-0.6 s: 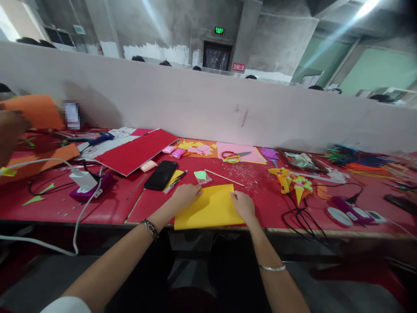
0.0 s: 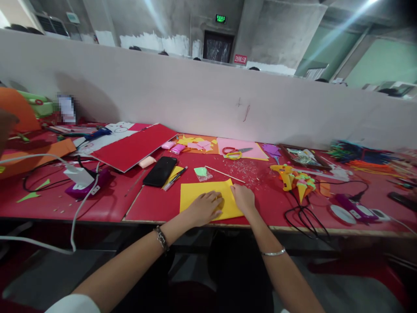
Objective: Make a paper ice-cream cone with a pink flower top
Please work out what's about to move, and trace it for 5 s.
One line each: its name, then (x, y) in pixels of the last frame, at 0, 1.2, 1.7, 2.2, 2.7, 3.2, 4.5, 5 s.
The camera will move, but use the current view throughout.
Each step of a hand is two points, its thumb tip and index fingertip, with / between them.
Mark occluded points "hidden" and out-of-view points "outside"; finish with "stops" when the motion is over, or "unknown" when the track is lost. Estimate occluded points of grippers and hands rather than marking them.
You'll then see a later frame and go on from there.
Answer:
large yellow paper sheet: (212, 200) (219, 199) (219, 195) (220, 202) (219, 203) (217, 198) (219, 198) (224, 196)
left hand: (221, 212)/(224, 199) (205, 188)/(210, 177) (199, 175)/(196, 170) (189, 210)/(195, 206) (185, 214)/(187, 221) (188, 203)/(186, 195) (192, 210)/(196, 194) (195, 206)/(194, 213)
right hand: (233, 187)/(235, 191) (242, 188)/(241, 194) (246, 187)/(244, 194) unknown

